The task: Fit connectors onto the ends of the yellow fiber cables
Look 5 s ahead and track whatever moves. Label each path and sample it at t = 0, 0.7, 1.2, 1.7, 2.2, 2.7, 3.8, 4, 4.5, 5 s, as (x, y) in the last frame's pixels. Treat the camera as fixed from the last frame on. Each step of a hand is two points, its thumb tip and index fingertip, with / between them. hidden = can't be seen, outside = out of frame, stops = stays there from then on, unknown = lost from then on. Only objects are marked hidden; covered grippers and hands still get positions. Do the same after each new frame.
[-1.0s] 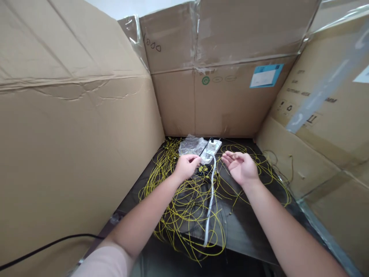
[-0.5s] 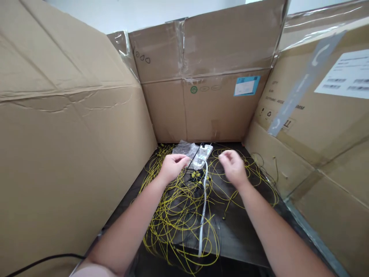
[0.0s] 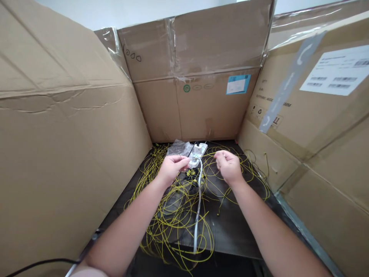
yellow fiber cable: hidden hidden hidden hidden hidden (152, 153) (188, 174) (193, 173) (187, 166) (194, 174)
left hand: (191, 160)/(190, 162) (170, 153)/(169, 153) (195, 175)/(192, 175) (164, 149)/(165, 148) (153, 159)/(154, 156) (155, 150)/(155, 148) (196, 169)/(196, 168) (196, 169)/(197, 172) (176, 157)/(176, 162) (197, 176)/(200, 170)

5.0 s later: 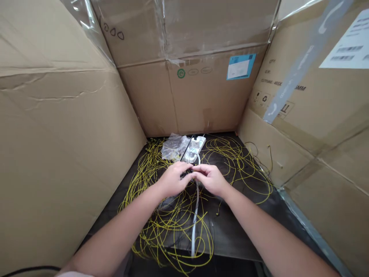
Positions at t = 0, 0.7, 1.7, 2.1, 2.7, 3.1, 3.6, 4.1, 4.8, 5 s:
yellow fiber cable: (190, 172) (188, 167) (208, 148) (193, 164) (219, 148) (197, 170) (240, 146) hidden hidden hidden
left hand: (194, 175)/(197, 167) (186, 167)/(187, 171) (172, 153)/(174, 155) (185, 163)/(189, 163) (176, 158)/(178, 159) (191, 168)/(194, 171) (180, 164)/(181, 165) (156, 145)/(159, 144) (174, 142)/(182, 139) (175, 152)/(179, 151)
right hand: (192, 174)/(189, 170) (193, 168)/(188, 168) (236, 141)/(235, 146) (198, 163)/(198, 153) (248, 139)/(243, 147) (199, 168)/(206, 178) (247, 141)/(244, 148) (221, 149)/(233, 137) (205, 161)/(207, 151) (207, 159)/(209, 151)

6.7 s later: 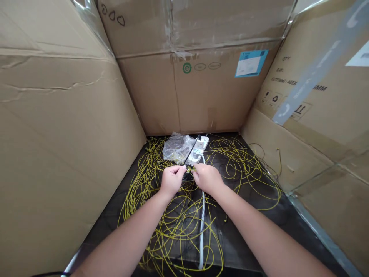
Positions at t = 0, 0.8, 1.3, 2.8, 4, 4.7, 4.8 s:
yellow fiber cable: (189, 169) (201, 171) (223, 158) (247, 140) hidden hidden hidden
yellow fiber cable: hidden hidden hidden hidden (147, 154) (155, 142) (170, 148)
left hand: (186, 167)/(187, 175) (199, 174)/(204, 174) (178, 160)/(182, 157) (186, 163)/(187, 159) (150, 153)/(151, 152) (157, 141)/(155, 141) (170, 147)/(170, 146)
right hand: (195, 171)/(196, 171) (201, 173)/(203, 178) (264, 144)/(265, 154) (259, 142)/(252, 149) (234, 156)/(235, 143) (224, 159)/(225, 148) (217, 164)/(215, 154)

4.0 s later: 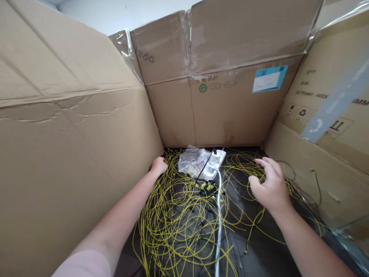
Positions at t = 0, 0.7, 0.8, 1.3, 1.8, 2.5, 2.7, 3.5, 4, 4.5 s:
yellow fiber cable: (164, 165) (172, 154) (186, 161) (210, 190) (206, 192) (206, 186) (206, 188) (225, 179) (228, 191) (208, 190)
small black connector: hidden hidden hidden hidden hidden hidden hidden (200, 180) (196, 177) (205, 188)
left hand: (166, 163)/(168, 162) (174, 153)/(172, 152) (186, 160)/(186, 158) (209, 192)/(214, 190) (205, 192)/(207, 196) (204, 190)/(207, 188) (204, 190)/(210, 185) (199, 184)/(203, 181) (197, 181)/(201, 177) (206, 192)/(210, 187)
right hand: (254, 174)/(255, 160) (243, 176)/(243, 165) (234, 181)/(232, 170) (211, 192)/(206, 189) (207, 194)/(209, 196) (210, 189)/(208, 185) (207, 193)/(206, 192) (237, 180)/(234, 185) (251, 167)/(254, 176) (205, 196)/(209, 204)

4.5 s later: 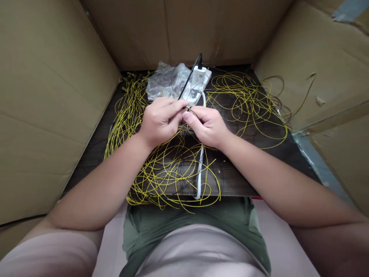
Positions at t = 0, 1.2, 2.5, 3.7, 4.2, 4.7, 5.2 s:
yellow fiber cable: (188, 110) (233, 86) (252, 86) (260, 59) (254, 79) (254, 79) hidden
small black connector: (184, 109) (172, 100) (167, 95) (171, 98) hidden hidden hidden
left hand: (185, 113)/(191, 107) (174, 105)/(179, 101) (171, 102)/(178, 96) (173, 102)/(180, 96) (191, 112)/(194, 112) (191, 102)/(192, 106) (140, 104)/(143, 105)
right hand: (184, 116)/(189, 128) (307, 49)/(277, 67) (286, 46)/(271, 65) (268, 60)/(253, 74) (264, 76)/(297, 55) (270, 72)/(290, 52) (268, 70)/(286, 48)

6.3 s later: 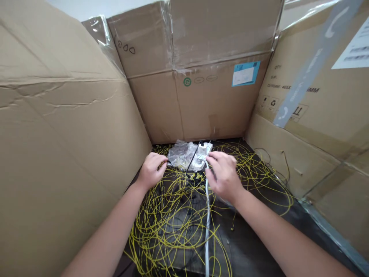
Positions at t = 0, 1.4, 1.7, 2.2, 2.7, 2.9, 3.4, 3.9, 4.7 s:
yellow fiber cable: (167, 162) (212, 135) (192, 169) (199, 179) (197, 180) (198, 178) (197, 179) (196, 181) (195, 178)
left hand: (166, 164)/(170, 161) (156, 167)/(158, 167) (164, 162)/(169, 152) (201, 181)/(203, 177) (196, 182)/(200, 181) (197, 184)/(200, 182) (195, 184)/(198, 179) (197, 184)/(200, 180) (193, 179)/(194, 181)
right hand: (208, 170)/(205, 158) (248, 119)/(248, 119) (205, 163)/(208, 158) (200, 175)/(196, 178) (198, 177)/(197, 178) (199, 177)/(199, 177) (199, 178)/(198, 176) (199, 181)/(195, 180) (199, 179)/(197, 181)

